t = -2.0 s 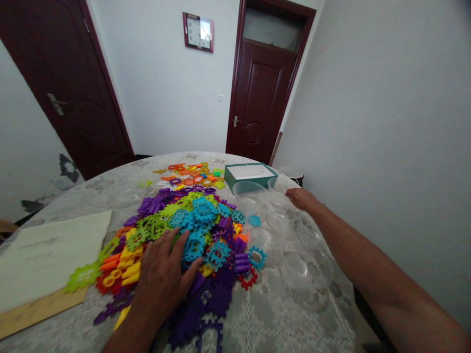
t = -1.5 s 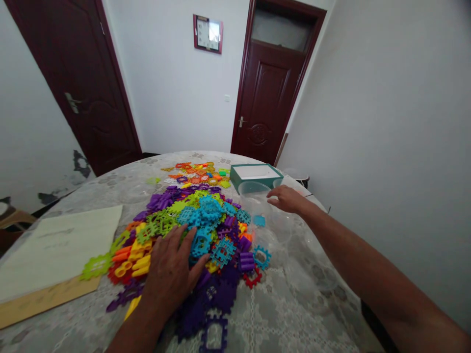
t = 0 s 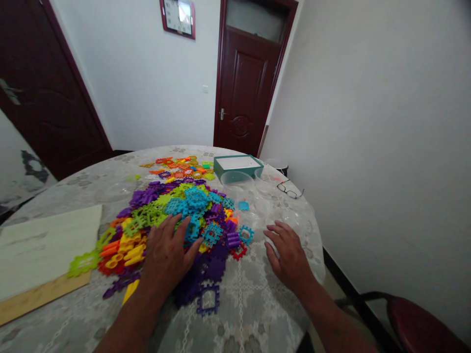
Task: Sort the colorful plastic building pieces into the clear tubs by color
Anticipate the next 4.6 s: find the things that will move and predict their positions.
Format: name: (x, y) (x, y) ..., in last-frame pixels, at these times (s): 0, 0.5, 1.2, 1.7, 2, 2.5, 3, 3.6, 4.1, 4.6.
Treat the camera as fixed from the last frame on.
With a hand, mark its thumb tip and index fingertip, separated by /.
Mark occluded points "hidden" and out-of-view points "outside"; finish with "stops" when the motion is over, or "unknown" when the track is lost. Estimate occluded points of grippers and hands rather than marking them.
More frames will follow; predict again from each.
clear plastic tub: (255, 222) (255, 222) (258, 214) (269, 204) (274, 202) (258, 202) (246, 205) (246, 208) (251, 217) (251, 217)
solid blue square piece: (244, 206) (244, 206) (244, 206) (244, 206) (244, 204) (237, 220) (236, 223) hidden hidden (235, 223)
left hand: (197, 238)/(191, 219) (198, 239)/(192, 223) (213, 236)/(217, 226) (239, 222)/(241, 214) (249, 219)/(247, 211) (246, 238)/(237, 231) (244, 244)/(237, 233) (247, 237)/(244, 228) (250, 235)/(247, 227) (245, 247)/(249, 237)
right hand: (269, 245)/(262, 234) (260, 243)/(249, 231) (255, 230)/(249, 229) (278, 216)/(271, 214) (289, 215)/(286, 214) (270, 218)/(263, 212) (255, 224)/(250, 222) (255, 220)/(249, 212) (285, 202)/(280, 197) (263, 181)/(259, 177)

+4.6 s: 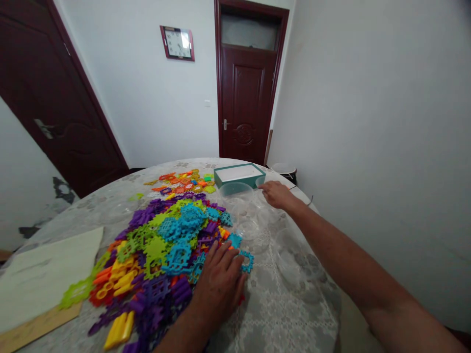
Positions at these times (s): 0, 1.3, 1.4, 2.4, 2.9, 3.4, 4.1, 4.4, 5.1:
left hand: (242, 272)/(247, 260) (235, 272)/(241, 261) (236, 271)/(240, 261) (232, 266)/(237, 262) (223, 258)/(225, 257) (220, 258)/(223, 255) (223, 261)/(226, 258) (225, 262)/(227, 261) (227, 264)/(228, 261)

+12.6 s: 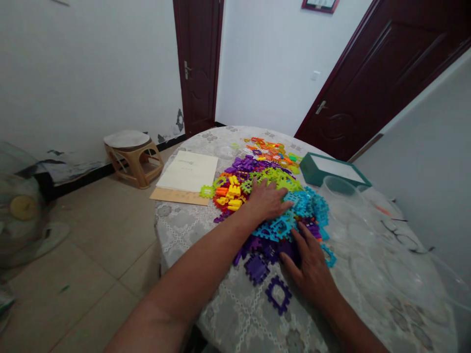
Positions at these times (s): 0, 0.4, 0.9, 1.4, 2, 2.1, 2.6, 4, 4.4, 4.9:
left hand: (293, 203)/(285, 192) (274, 207)/(267, 198) (264, 279)/(266, 230) (261, 246)/(266, 214) (286, 232)/(295, 213) (283, 235)/(290, 215) (273, 255)/(279, 226) (274, 254)/(284, 233) (275, 255)/(283, 233) (278, 256)/(283, 233)
right hand: (283, 253)/(290, 228) (287, 224)/(293, 209) (270, 194)/(274, 193) (281, 217)/(276, 210) (286, 249)/(291, 223) (287, 243)/(291, 220) (290, 232)/(289, 217) (292, 229)/(289, 217) stops

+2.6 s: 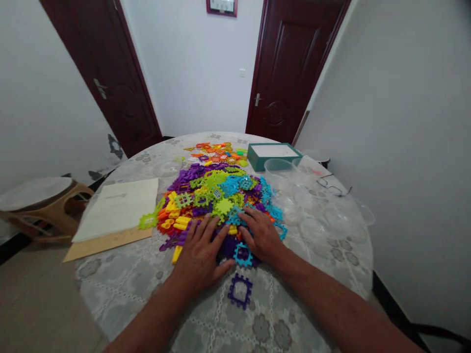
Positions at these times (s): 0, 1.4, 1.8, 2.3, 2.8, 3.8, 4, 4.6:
left hand: (231, 258)/(230, 227) (232, 256)/(236, 232) (233, 256)/(236, 232) (235, 256)/(235, 232) (234, 252)/(229, 227) (229, 209)/(223, 193) (238, 197)/(233, 183) (244, 206)/(242, 194)
right hand: (242, 229)/(238, 215) (242, 225)/(238, 215) (243, 225)/(238, 215) (245, 223)/(239, 214) (249, 220)/(246, 206) (257, 219)/(250, 212) (257, 219)/(251, 214) (253, 221)/(250, 212)

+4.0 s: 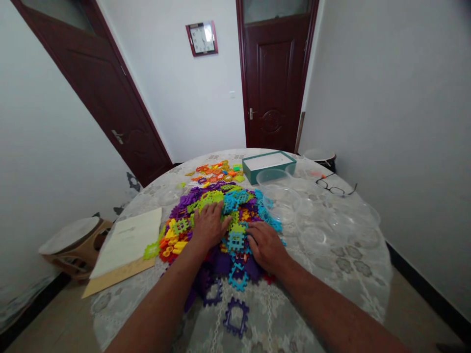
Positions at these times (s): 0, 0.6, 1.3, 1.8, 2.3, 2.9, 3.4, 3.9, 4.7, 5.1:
left hand: (229, 216)/(224, 202) (236, 224)/(234, 212) (258, 279)/(254, 249) (233, 253)/(231, 234) (246, 314)/(239, 260) (238, 243)/(240, 229) (239, 248)/(239, 230) (254, 276)/(243, 233) (247, 261)/(244, 233) (230, 248)/(239, 233)
right hand: (249, 237)/(243, 232) (247, 238)/(243, 229) (261, 230)/(248, 224) (263, 231)/(250, 225) (262, 232)/(250, 228) (258, 239)/(246, 236) (257, 239)/(245, 238) (254, 238)/(243, 238) (253, 238)/(243, 241) (265, 230)/(253, 229)

